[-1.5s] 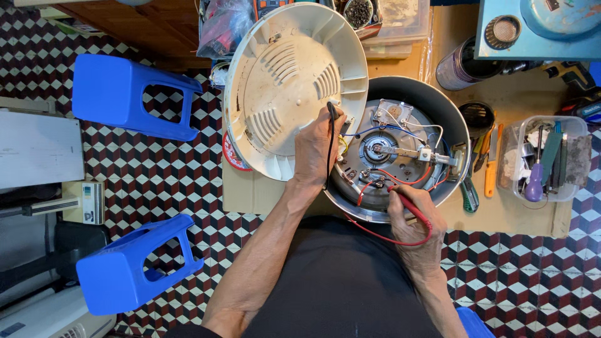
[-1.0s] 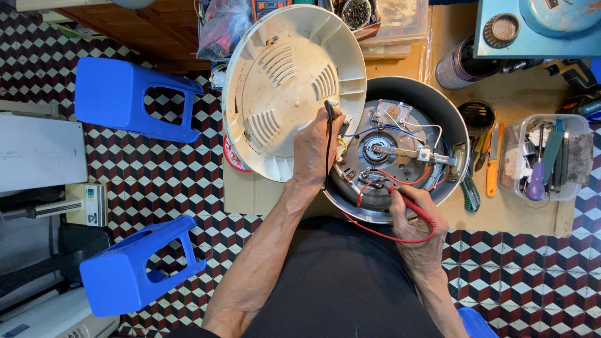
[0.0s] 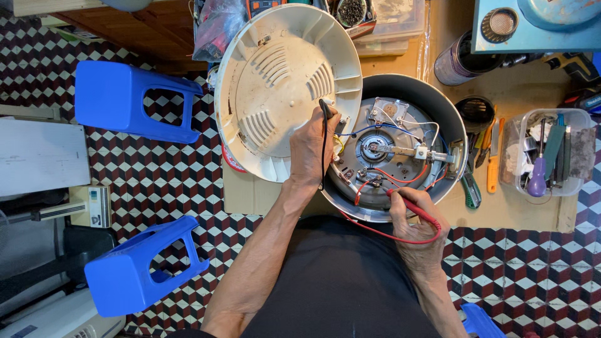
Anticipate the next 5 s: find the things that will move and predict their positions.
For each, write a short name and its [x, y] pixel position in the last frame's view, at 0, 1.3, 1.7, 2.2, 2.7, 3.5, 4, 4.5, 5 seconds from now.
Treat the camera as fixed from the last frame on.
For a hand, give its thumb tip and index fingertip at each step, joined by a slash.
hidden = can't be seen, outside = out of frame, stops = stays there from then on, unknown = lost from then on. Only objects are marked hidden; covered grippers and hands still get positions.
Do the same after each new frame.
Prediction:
red multimeter probe: [409, 206] [403, 212] [249, 208] [267, 173] hidden hidden hidden hidden hidden
black multimeter probe: [324, 108] [320, 119] [237, 201] [281, 178] stops
round cream vented cooker cover: [288, 92] [289, 92] [284, 80] stops
left hand: [338, 117]/[334, 117] [334, 120]/[332, 116] [244, 193]/[275, 193] [277, 188]/[277, 184] [330, 176]/[333, 168] [336, 180]/[331, 170] [333, 177]/[344, 179] [340, 190]/[349, 195] [338, 182]/[342, 175]
right hand: [395, 196]/[397, 191] [386, 205]/[389, 196] [282, 235]/[255, 211] [357, 218]/[358, 202] [360, 196]/[367, 196] [358, 196]/[368, 198] [352, 196]/[368, 199] [395, 219]/[405, 206] [587, 193]/outside

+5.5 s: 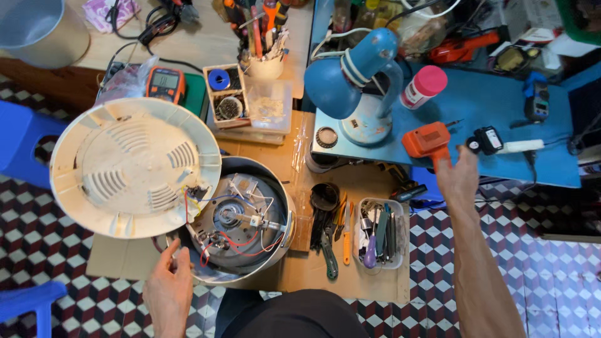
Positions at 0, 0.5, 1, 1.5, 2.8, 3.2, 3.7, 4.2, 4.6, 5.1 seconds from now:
yellow and black cordless drill: [398, 175] [396, 174] [393, 174] [391, 173] [424, 201] [401, 208] [279, 176] [260, 173] [253, 174] [252, 174]
red wire with white sleeve: [191, 235] [180, 235] [168, 236] [169, 236] [190, 220] [196, 218] hidden hidden hidden hidden
left hand: [185, 252]/[174, 245] [191, 262]/[175, 256] [186, 251]/[176, 241] [188, 254]/[179, 241] [193, 234]/[180, 226] [198, 234]/[185, 223] [207, 229]/[192, 221] [203, 228]/[188, 220] stops
right hand: [446, 153]/[461, 141] [375, 167]/[389, 176] [367, 169]/[385, 149] [380, 183]/[399, 174] [395, 186]/[399, 182] [360, 181]/[365, 171] [253, 212]/[253, 197] [241, 213]/[245, 194] [230, 214]/[231, 193] [250, 200]/[236, 175]

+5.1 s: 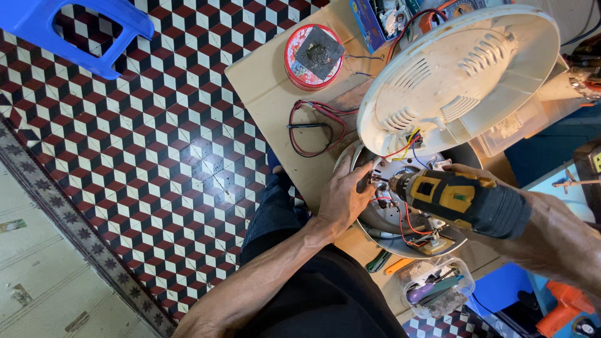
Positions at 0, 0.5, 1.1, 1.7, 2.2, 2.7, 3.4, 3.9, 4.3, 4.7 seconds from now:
yellow and black cordless drill: [465, 202] [469, 189] [463, 190] [458, 197] [468, 210] [529, 327] outside [476, 321] [452, 305] outside
red wire with white sleeve: hidden hidden hidden hidden hidden [376, 172] [371, 188] [373, 174] [370, 166] [370, 169]
left hand: [375, 186]/[370, 163] [376, 187]/[371, 165] [378, 183]/[371, 166] [376, 187]/[379, 175] [376, 185]/[375, 175] [375, 192]/[376, 181] [373, 206]/[373, 194] [373, 193]/[376, 180] [365, 188]/[370, 172] [364, 191]/[361, 166]
right hand: [466, 239]/[464, 194] [464, 226]/[438, 206] [453, 228]/[440, 209] [445, 235]/[446, 213] [439, 235]/[444, 217] [474, 317]/[472, 303] outside [472, 304]/[460, 284] [424, 294]/[419, 303] [439, 246]/[444, 234]

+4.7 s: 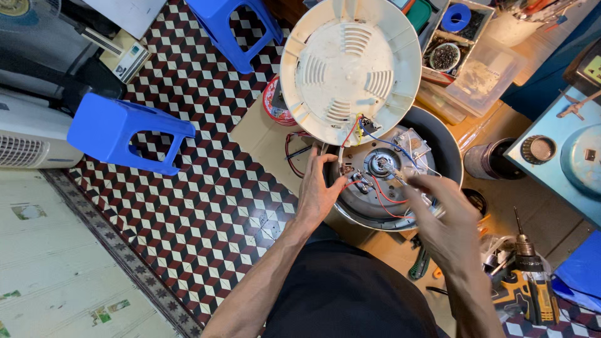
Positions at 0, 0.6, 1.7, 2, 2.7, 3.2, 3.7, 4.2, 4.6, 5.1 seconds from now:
red wire with white sleeve: [341, 157] [344, 154] [341, 167] [340, 167] [345, 165] [337, 162] [343, 167] [348, 170] [348, 166] [347, 164]
small copper-colored clip with screw: hidden [349, 163] [573, 190] [584, 164] [553, 165] stops
left hand: [344, 178]/[331, 157] [345, 173]/[340, 170] [342, 182]/[337, 179] [342, 180]/[335, 180] [342, 174]/[341, 173] [334, 170]/[333, 167] [342, 155]/[349, 159] [352, 149]/[356, 164] [348, 145]/[357, 158] [345, 158]/[356, 162]
right hand: [415, 199]/[420, 186] [353, 173]/[351, 155] [584, 187]/[585, 184] [593, 160]/[595, 159] [543, 185]/[542, 175] [334, 202]/[341, 185] [347, 194]/[348, 184] stops

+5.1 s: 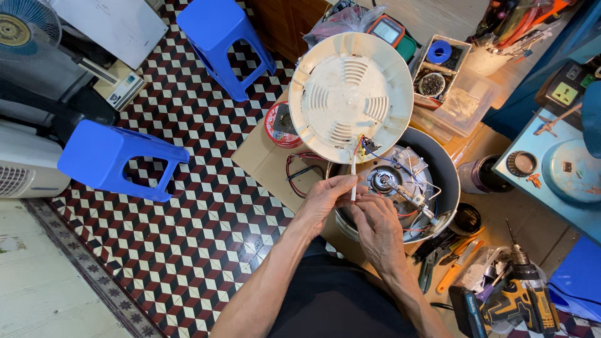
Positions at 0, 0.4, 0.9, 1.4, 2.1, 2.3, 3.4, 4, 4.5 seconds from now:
red wire with white sleeve: [354, 183] [350, 177] [347, 171] [338, 169] [347, 167] [353, 159] [355, 151] [353, 152] [340, 151]
left hand: [352, 178]/[361, 181] [352, 177]/[361, 184] [352, 177]/[357, 181] [345, 174]/[349, 176] [350, 156]/[353, 166] [354, 147]/[356, 158] [344, 179]/[351, 176] [342, 185]/[348, 180] [277, 184]/[272, 174]
right hand: [353, 211]/[355, 205] [369, 151]/[365, 166] [355, 141]/[354, 151] [359, 179]/[356, 177] [343, 208]/[350, 212] [344, 214]/[347, 214] [346, 217]/[346, 209] [382, 234]/[387, 215] [347, 260]/[348, 241]

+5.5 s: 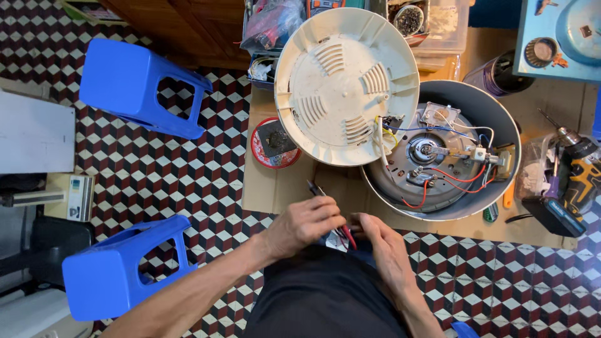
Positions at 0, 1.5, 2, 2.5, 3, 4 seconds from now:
red multimeter probe: [339, 223] [386, 231] [382, 228] [380, 224] [382, 218] [383, 213]
black multimeter probe: [318, 192] [359, 201] [365, 197] [363, 198] [364, 198] [372, 188]
red wire with white sleeve: [381, 143] [378, 155] [381, 154] [382, 156] [380, 153] [383, 139]
left hand: [328, 228]/[340, 220] [375, 187]/[380, 186] [378, 184]/[384, 185] [378, 185]/[383, 185] [380, 187]/[384, 190] [385, 173]/[391, 170]
right hand: [366, 219]/[355, 215] [403, 225]/[391, 207] [399, 221]/[387, 208] [399, 215]/[394, 206] [397, 216]/[391, 205] [404, 195]/[391, 185]

